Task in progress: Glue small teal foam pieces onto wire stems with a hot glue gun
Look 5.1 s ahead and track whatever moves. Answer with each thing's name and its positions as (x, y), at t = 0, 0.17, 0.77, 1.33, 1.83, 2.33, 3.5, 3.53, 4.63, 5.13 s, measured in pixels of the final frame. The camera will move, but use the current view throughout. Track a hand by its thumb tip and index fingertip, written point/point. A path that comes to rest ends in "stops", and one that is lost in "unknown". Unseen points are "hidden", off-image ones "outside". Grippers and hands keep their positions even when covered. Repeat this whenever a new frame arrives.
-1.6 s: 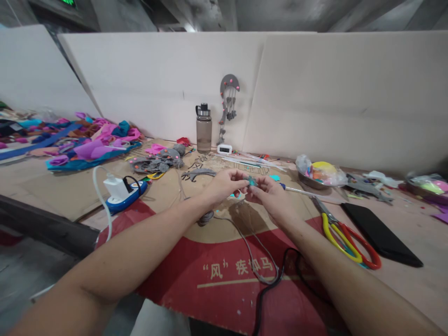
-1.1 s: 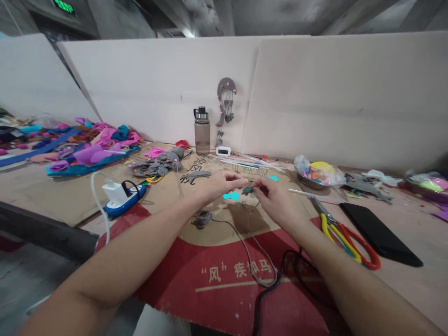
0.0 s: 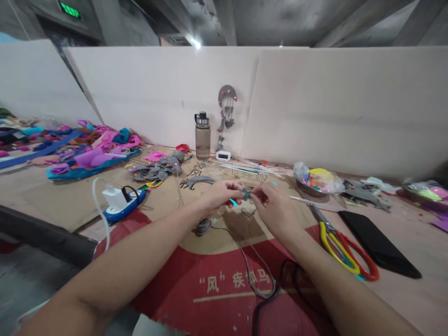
small teal and grey foam piece: (246, 194) (245, 191) (245, 190) (243, 188) (241, 181) (231, 172) (228, 169) stops
blue hot glue gun: hidden hidden hidden hidden (270, 194) (275, 177) (259, 175) (259, 175) (256, 177) (270, 176)
thin grey cord: (251, 243) (249, 244) (249, 242) (250, 242) (236, 233) (234, 228) (237, 227) stops
left hand: (247, 197)/(241, 194) (244, 194)/(237, 193) (249, 195)/(243, 189) (244, 187)/(237, 187) (241, 183)/(233, 182) (231, 175)/(225, 175) (231, 171)/(222, 171) (232, 171)/(222, 172) (231, 171)/(221, 172) (229, 170)/(220, 168)
right hand: (253, 196)/(252, 198) (251, 196)/(251, 199) (252, 195)/(251, 199) (247, 198)/(247, 201) (276, 201)/(281, 206) (269, 192)/(272, 186) (256, 189)/(257, 182) (256, 189)/(256, 182) (254, 190)/(254, 185) (261, 189)/(263, 184)

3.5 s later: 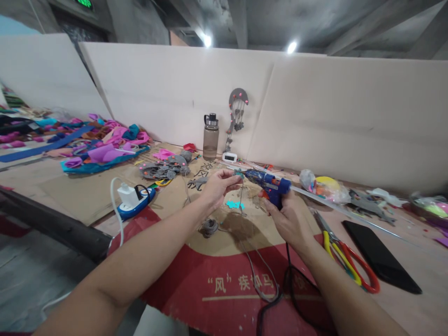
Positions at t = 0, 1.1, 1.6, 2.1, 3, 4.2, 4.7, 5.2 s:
small teal and grey foam piece: (239, 174) (237, 173) (237, 173) (241, 179) (245, 179) (247, 185) (247, 188) (248, 190)
blue hot glue gun: (270, 183) (267, 184) (279, 184) (282, 197) (287, 208) stops
thin grey cord: (244, 231) (245, 232) (246, 233) (243, 234) (252, 238) (255, 243) stops
left hand: (242, 176)/(232, 176) (242, 176)/(231, 176) (239, 175)/(230, 172) (243, 182)/(235, 179) (248, 183)/(242, 181) (247, 185)/(246, 186) (248, 187)/(246, 187) (249, 188)/(245, 190)
right hand: (266, 196)/(266, 189) (263, 197)/(263, 192) (270, 196)/(272, 191) (280, 202)/(287, 206) (250, 184)/(249, 185) (251, 185)/(253, 188) (250, 187)/(252, 191) (249, 187)/(253, 192)

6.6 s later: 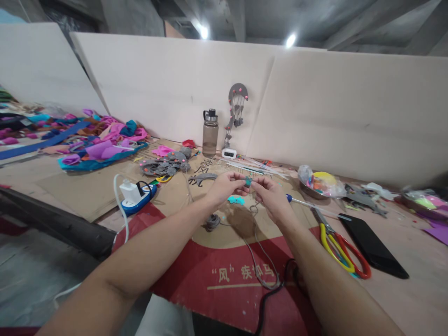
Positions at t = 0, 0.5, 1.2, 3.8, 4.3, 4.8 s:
left hand: (248, 182)/(244, 179) (250, 183)/(246, 181) (251, 185)/(249, 185) (266, 155)/(266, 171) (249, 184)/(251, 185) (250, 184)/(247, 192)

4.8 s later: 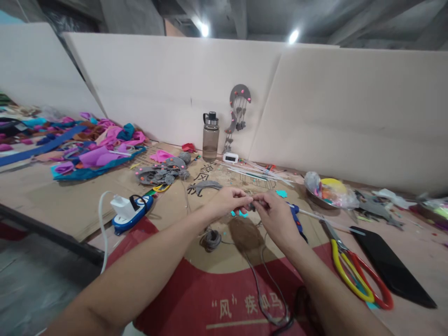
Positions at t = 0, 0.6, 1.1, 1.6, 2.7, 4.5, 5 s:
small teal and grey foam piece: (252, 204) (252, 199) (272, 192) hidden (247, 195) (226, 176) (226, 176)
blue hot glue gun: (295, 213) (295, 213) (295, 213) (295, 213) (295, 213) (279, 182) (270, 185)
thin grey cord: (263, 257) (263, 256) (265, 260) (265, 264) (265, 259) (248, 243) (250, 242)
left hand: (255, 199)/(250, 206) (253, 196)/(247, 200) (256, 197)/(250, 199) (265, 262)/(254, 256) (251, 198)/(242, 195) (228, 179)/(221, 176) (230, 180)/(222, 180)
right hand: (255, 201)/(252, 204) (257, 199)/(256, 192) (275, 190)/(278, 196) unknown

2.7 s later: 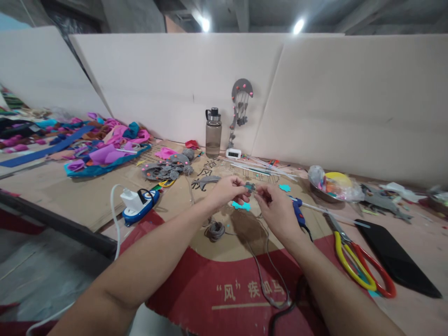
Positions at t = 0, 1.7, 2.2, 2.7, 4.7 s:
small teal and grey foam piece: (250, 188) (229, 170) (229, 170) (231, 171) (234, 174)
blue hot glue gun: (297, 207) (281, 175) (272, 178) (263, 180) (284, 188)
thin grey cord: (267, 248) (251, 234) stops
left hand: (253, 190)/(245, 188) (230, 173)/(224, 170) (233, 173)/(225, 174) (236, 174)/(228, 174) (236, 178)/(229, 176)
right hand: (257, 194)/(256, 193) (268, 186)/(270, 182) unknown

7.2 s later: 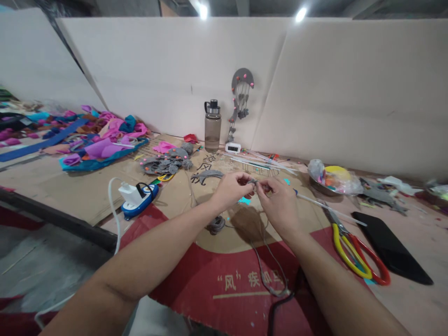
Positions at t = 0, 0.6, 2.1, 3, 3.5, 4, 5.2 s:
right hand: (259, 184)/(258, 190) (260, 184)/(261, 186) (260, 186)/(255, 179) (260, 186)/(258, 185) (257, 187)/(256, 188) (257, 184)/(257, 187) (262, 186)/(264, 189)

